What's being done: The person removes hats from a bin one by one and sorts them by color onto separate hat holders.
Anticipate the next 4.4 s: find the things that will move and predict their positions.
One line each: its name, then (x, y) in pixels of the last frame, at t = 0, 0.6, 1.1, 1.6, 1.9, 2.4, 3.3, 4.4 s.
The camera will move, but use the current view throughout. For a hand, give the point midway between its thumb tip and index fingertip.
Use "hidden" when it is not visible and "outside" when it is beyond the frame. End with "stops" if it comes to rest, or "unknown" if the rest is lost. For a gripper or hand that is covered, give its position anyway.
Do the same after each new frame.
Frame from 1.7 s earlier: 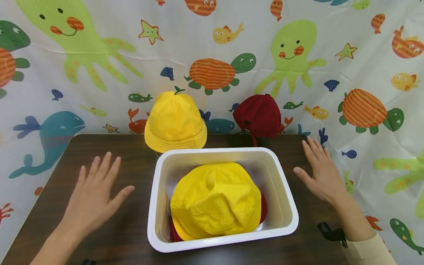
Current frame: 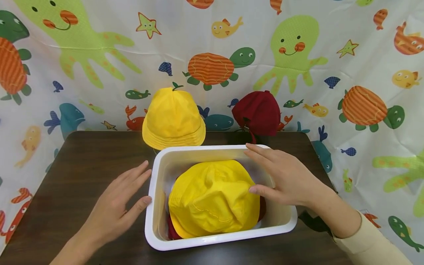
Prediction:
plain yellow bucket hat: (213, 199) (213, 199) (213, 199) (216, 201) (216, 200) (216, 201) (215, 202) (215, 190)
right hand: (233, 169) (216, 180) (208, 188) (206, 191) (207, 189) (208, 187) (213, 184) (221, 162)

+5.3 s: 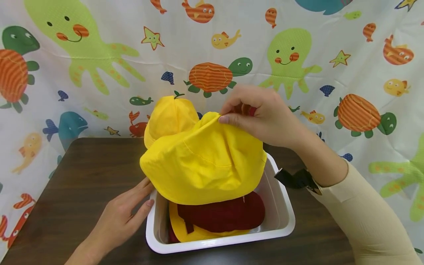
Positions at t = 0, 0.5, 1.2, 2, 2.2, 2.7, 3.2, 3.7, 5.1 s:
plain yellow bucket hat: (204, 160) (196, 135) (187, 102) (174, 90) (172, 96) (174, 116) (174, 122) stops
right hand: (211, 119) (200, 90) (186, 55) (171, 49) (166, 57) (168, 81) (165, 91) (164, 92) (187, 96)

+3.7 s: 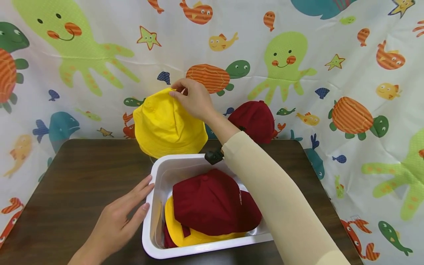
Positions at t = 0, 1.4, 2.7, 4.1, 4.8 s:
right hand: (160, 93) (185, 98) (198, 148) (195, 182) (197, 186)

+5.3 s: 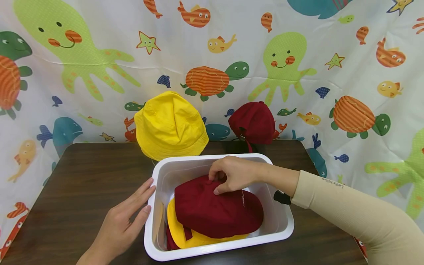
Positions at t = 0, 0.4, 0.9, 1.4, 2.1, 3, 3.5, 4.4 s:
dark red baseball cap: (215, 206) (215, 206) (215, 206) (215, 204) (213, 198) (215, 186) (219, 175) (241, 136)
right hand: (201, 186) (202, 185) (205, 183) (207, 181) (211, 174) (221, 160) (228, 149) (254, 110)

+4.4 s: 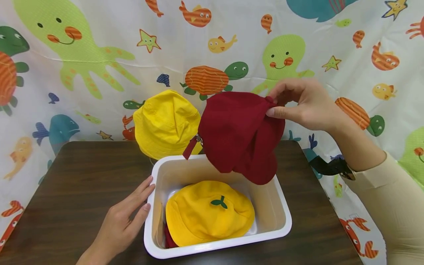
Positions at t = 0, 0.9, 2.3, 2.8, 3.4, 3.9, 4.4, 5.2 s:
dark red baseball cap: (241, 135) (263, 96) (261, 108) (257, 115) (253, 120) stops
right hand: (254, 110) (273, 71) (263, 85) (255, 92) (249, 99) (248, 102) (249, 101) (253, 102)

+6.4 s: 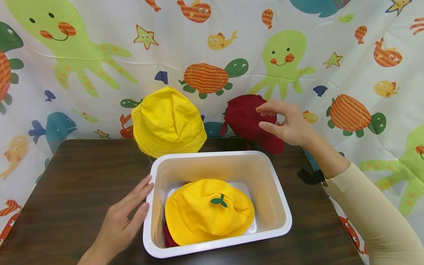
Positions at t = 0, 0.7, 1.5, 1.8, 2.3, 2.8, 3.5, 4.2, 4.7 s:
right hand: (245, 119) (230, 146) (215, 178) (211, 185) (209, 192) (210, 194) (212, 196) (213, 192) (216, 188)

